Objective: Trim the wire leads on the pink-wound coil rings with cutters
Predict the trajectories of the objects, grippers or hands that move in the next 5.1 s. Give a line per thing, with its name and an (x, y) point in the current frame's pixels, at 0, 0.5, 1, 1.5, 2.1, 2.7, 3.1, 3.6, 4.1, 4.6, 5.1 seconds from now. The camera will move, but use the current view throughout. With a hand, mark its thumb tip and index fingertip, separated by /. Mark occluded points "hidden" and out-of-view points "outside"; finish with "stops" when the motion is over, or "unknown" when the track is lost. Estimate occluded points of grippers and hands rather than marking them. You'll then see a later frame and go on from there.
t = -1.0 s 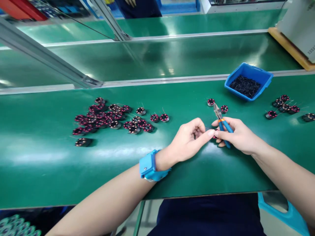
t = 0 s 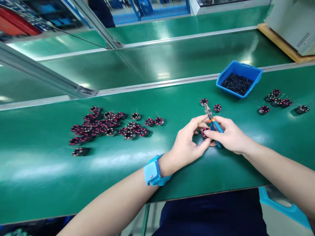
blue-handled wire cutters: (213, 121) (237, 101) (214, 123) (213, 127) (211, 128) (212, 127) (213, 124) (214, 119) (218, 137) (219, 145) (219, 144)
pink-wound coil ring: (205, 133) (182, 128) (159, 124) stops
pink-wound coil ring: (204, 102) (204, 102) (203, 133) (208, 138) (208, 141) (208, 139) (208, 137) (204, 129) (187, 150) (189, 153) (172, 129)
left hand: (211, 139)/(209, 117) (200, 114)/(193, 94) (208, 137)/(208, 131) (207, 143)/(204, 147) (188, 120)/(187, 131) (200, 133)/(188, 145) (199, 140)/(194, 131) (213, 137)/(205, 127) (189, 157)/(197, 143) (192, 158)/(201, 148) (173, 135)/(173, 126)
right hand: (202, 133)/(203, 126) (223, 109)/(226, 102) (208, 135)/(209, 130) (207, 141)/(208, 137) (207, 142)/(207, 137) (206, 140)/(206, 134) (206, 137)/(204, 128) (200, 128)/(205, 120) (216, 148)/(212, 146) (215, 157)/(218, 156) (216, 157)/(222, 155)

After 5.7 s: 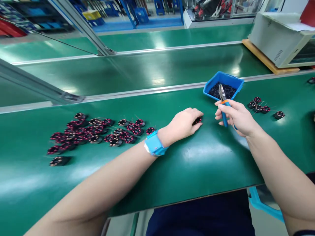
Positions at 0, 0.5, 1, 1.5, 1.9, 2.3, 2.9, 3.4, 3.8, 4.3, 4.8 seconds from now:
blue-handled wire cutters: (224, 103) (197, 126) (201, 128) (207, 145) (207, 147) (208, 148) (207, 144) (207, 149) stops
pink-wound coil ring: (198, 120) (187, 144) (181, 147) (180, 151) (181, 153) (181, 154) (181, 155) (183, 155) stops
left hand: (202, 125)/(204, 119) (198, 148)/(185, 144) (190, 154)/(186, 144) (188, 161)/(189, 149) (188, 163)/(191, 150) (188, 163)/(191, 151) (188, 165)/(192, 149) (190, 166)/(192, 151) stops
right hand: (217, 106)/(217, 106) (186, 143)/(191, 132) (193, 140)/(195, 134) (204, 156)/(210, 158) (204, 157)/(209, 158) (203, 158)/(207, 160) (202, 153)/(210, 158) (204, 158)/(207, 161) (203, 158)/(207, 160) (205, 158)/(210, 162) (204, 158)/(210, 161)

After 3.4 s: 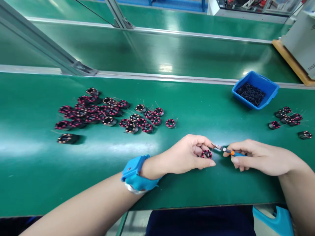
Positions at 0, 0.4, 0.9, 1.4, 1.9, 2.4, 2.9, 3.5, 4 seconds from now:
right hand: (231, 162)/(229, 164) (230, 162)/(228, 164) (231, 163)/(233, 166) (232, 162)/(234, 166) (232, 161)/(230, 162) (231, 161)/(237, 167) (231, 163)/(236, 168) (234, 165)/(241, 169) (233, 160)/(240, 166)

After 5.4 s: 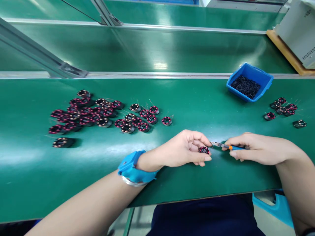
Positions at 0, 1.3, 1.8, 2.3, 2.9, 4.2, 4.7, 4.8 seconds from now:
bunch of pink-wound coil rings: (84, 113) (84, 113) (62, 120) (82, 118) (85, 121) (86, 124) (107, 118) (112, 117)
left hand: (212, 163)/(210, 149) (155, 114)/(157, 113) (114, 130)/(60, 109) (91, 144)/(22, 135) (78, 147)/outside (62, 141)/(16, 121) unknown

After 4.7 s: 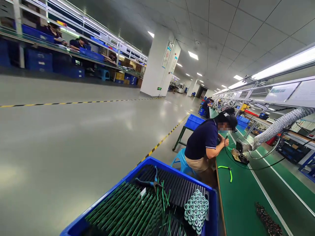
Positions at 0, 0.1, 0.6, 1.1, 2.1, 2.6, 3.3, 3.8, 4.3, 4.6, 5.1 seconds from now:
bunch of pink-wound coil rings: (268, 220) (268, 220) (268, 220) (268, 220) (268, 220) (268, 220) (274, 218) outside outside outside outside

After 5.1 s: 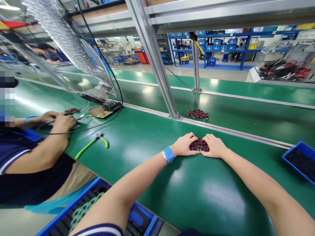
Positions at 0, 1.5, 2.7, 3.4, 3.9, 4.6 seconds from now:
bunch of pink-wound coil rings: (199, 146) (221, 115) stops
small blue bin of black sleeves: (301, 162) (301, 162) (301, 162) (307, 149) outside outside
pink-wound coil ring: hidden hidden hidden hidden (303, 179) (279, 170)
left hand: (199, 153)/(199, 141) (211, 142)/(204, 127) outside (290, 174)/(297, 161) (302, 184)/(309, 184) (287, 178)/(280, 171)
right hand: (201, 152)/(202, 142) (266, 190)/(267, 169) outside outside (306, 152)/(308, 149) outside/(314, 156)

